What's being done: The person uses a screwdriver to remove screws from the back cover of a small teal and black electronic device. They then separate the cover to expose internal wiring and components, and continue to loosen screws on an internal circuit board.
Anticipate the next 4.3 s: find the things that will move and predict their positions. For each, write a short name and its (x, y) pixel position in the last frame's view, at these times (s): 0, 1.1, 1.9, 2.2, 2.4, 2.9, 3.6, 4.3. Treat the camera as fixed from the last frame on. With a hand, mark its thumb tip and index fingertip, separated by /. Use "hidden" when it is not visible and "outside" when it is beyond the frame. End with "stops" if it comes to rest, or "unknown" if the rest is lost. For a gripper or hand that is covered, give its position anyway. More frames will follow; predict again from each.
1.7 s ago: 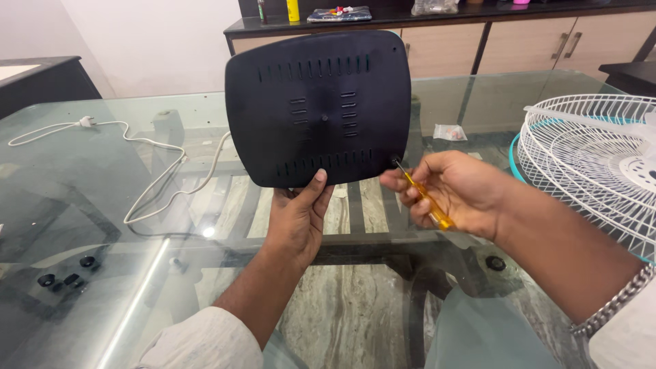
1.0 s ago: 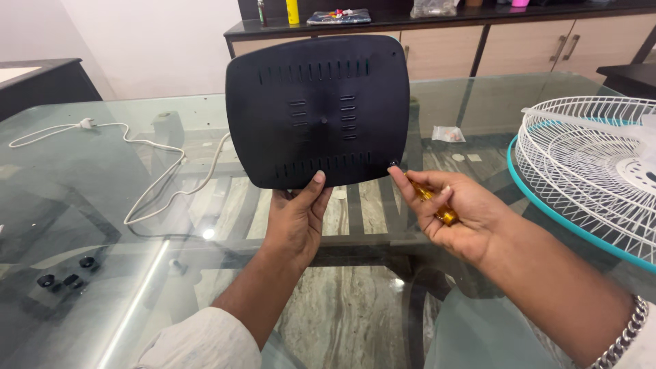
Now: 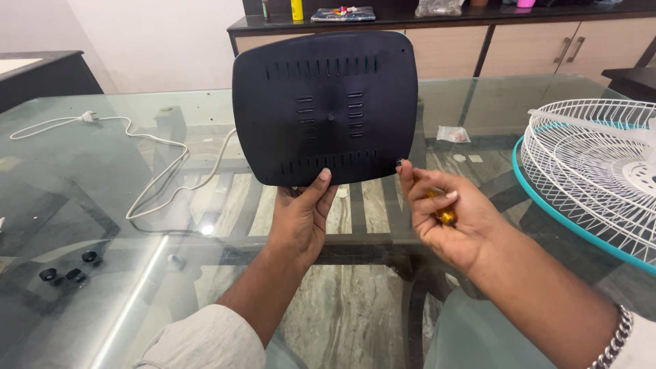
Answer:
yellow-handled screwdriver: (434, 197) hidden (415, 175) (434, 195) (436, 201) (438, 196) stops
right hand: (421, 171)/(410, 170) (424, 174)/(420, 173) (418, 183)/(420, 209) (429, 176)/(423, 190) (427, 180)/(423, 193) (427, 176)/(424, 187) (423, 177)/(418, 186) (436, 174)/(418, 185)

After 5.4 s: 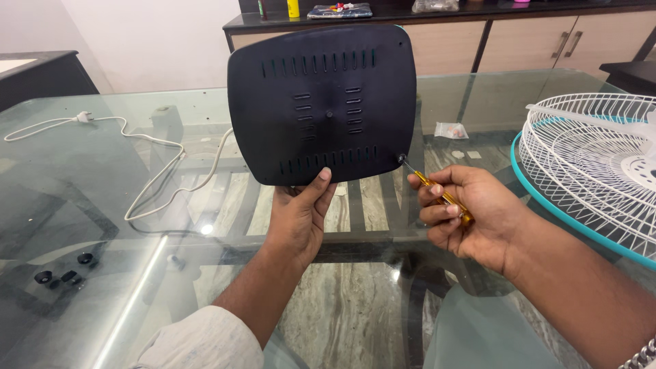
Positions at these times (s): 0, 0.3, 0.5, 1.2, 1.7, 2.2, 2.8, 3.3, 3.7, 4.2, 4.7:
yellow-handled screwdriver: (439, 192) (439, 191) (439, 191) (436, 186) (437, 185) (429, 195) (428, 188) (431, 191) (428, 181) (428, 192) (430, 191)
right hand: (434, 180)/(414, 183) (432, 179)/(414, 183) (432, 179)/(414, 184) (430, 171)/(411, 174) (427, 169)/(407, 172) (420, 180)/(405, 182) (425, 180)/(397, 178) (424, 178)/(401, 175) (425, 168)/(400, 173) (423, 175)/(398, 177) (429, 175)/(403, 180)

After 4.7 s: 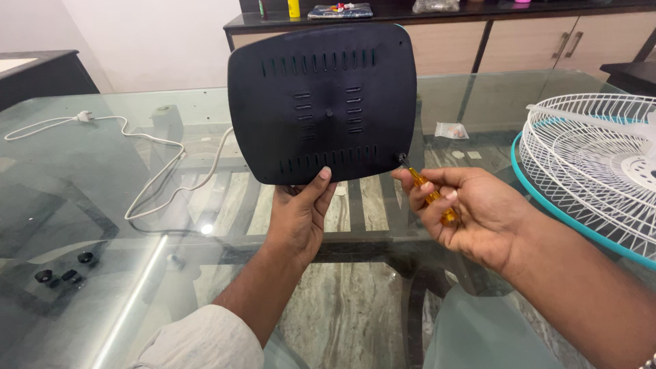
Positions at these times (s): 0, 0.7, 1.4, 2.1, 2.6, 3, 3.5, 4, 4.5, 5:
yellow-handled screwdriver: (429, 192) (430, 191) (433, 193) (430, 192) (434, 189) (422, 192) (424, 183) (443, 146) (416, 144) (418, 150)
right hand: (428, 176)/(403, 180) (423, 176)/(399, 176) (425, 173)/(399, 173) (419, 171)/(404, 174) (428, 171)/(413, 167) (414, 176)/(417, 159) (419, 197)/(418, 165) (403, 163)/(428, 152) (390, 163)/(404, 146) (390, 161)/(416, 151)

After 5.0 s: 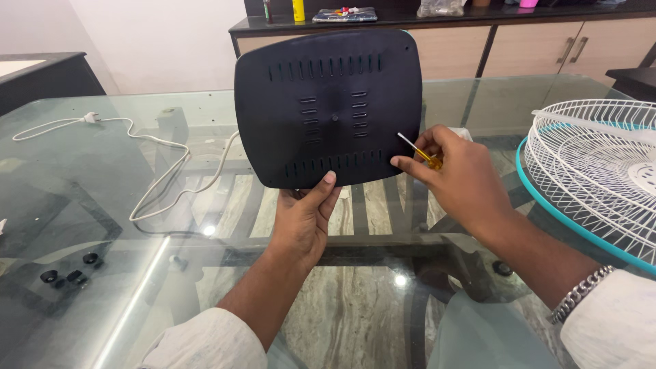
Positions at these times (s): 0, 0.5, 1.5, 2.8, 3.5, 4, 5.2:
right hand: (395, 164)/(421, 155) (392, 166)/(417, 153) (402, 172)/(403, 150) (392, 165)/(414, 162) (395, 168)/(413, 162) (407, 179)/(407, 157) (395, 169)/(407, 165)

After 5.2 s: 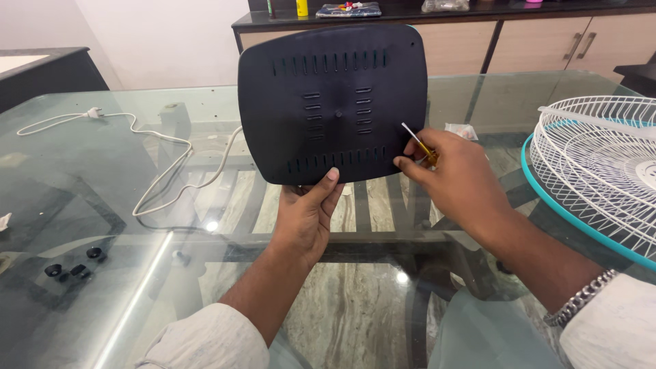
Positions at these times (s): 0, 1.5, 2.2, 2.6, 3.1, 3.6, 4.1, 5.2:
black vented base cover: (333, 106) (333, 107) (334, 105) (335, 108) (350, 126) (355, 148) (334, 149) (334, 149)
teal and white fan body: hidden hidden hidden hidden (261, 89) (310, 93) (317, 98) (317, 98)
yellow-handled screwdriver: (423, 147) (426, 142) (423, 146) (431, 160) (436, 166) (438, 165) (446, 175) (206, 192)
black rubber foot with screw: (410, 158) hidden (408, 164) (49, 250) stops
left hand: (336, 172)/(315, 158) (334, 173)/(316, 158) (336, 172)/(316, 156) (336, 174)/(317, 156) (339, 168)/(339, 175) (339, 187)/(351, 215) (423, 241)/(433, 228) (104, 213)/(86, 200)
right hand: (399, 166)/(411, 162) (395, 160)/(425, 164) (413, 173)/(419, 149) (419, 182)/(423, 175) (410, 184)/(430, 169) (416, 183)/(427, 181) (429, 182)/(438, 177) (195, 201)/(201, 198)

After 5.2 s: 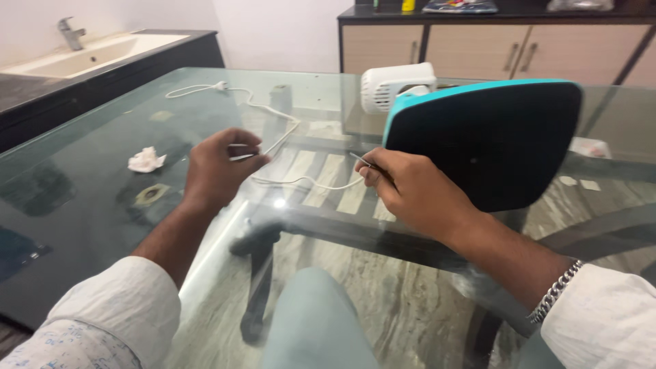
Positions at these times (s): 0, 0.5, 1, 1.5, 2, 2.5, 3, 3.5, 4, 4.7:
black vented base cover: (480, 152) (480, 152) (480, 152) (480, 152) (514, 155) (513, 150) (515, 156) (532, 190) (470, 193) (249, 62)
yellow-handled screwdriver: (369, 165) (336, 182) (338, 200) (377, 183) (631, 105) outside outside outside outside outside
left hand: (267, 160)/(256, 146) (233, 175)/(224, 151) (209, 174)/(201, 154) (225, 153)/(215, 144) (441, 139)/(423, 108) (461, 140)/(460, 95) (472, 144)/(455, 112) (529, 167)/(508, 150) (447, 133)/(441, 140) (217, 84)/(207, 76)
right hand: (361, 171)/(360, 169) (332, 188)/(329, 183) (336, 208)/(329, 201) (368, 189)/(364, 178) (581, 103)/(599, 97) (627, 155)/(655, 125) (611, 165)/(635, 141) outside outside/(647, 172) (620, 152)/(611, 176)

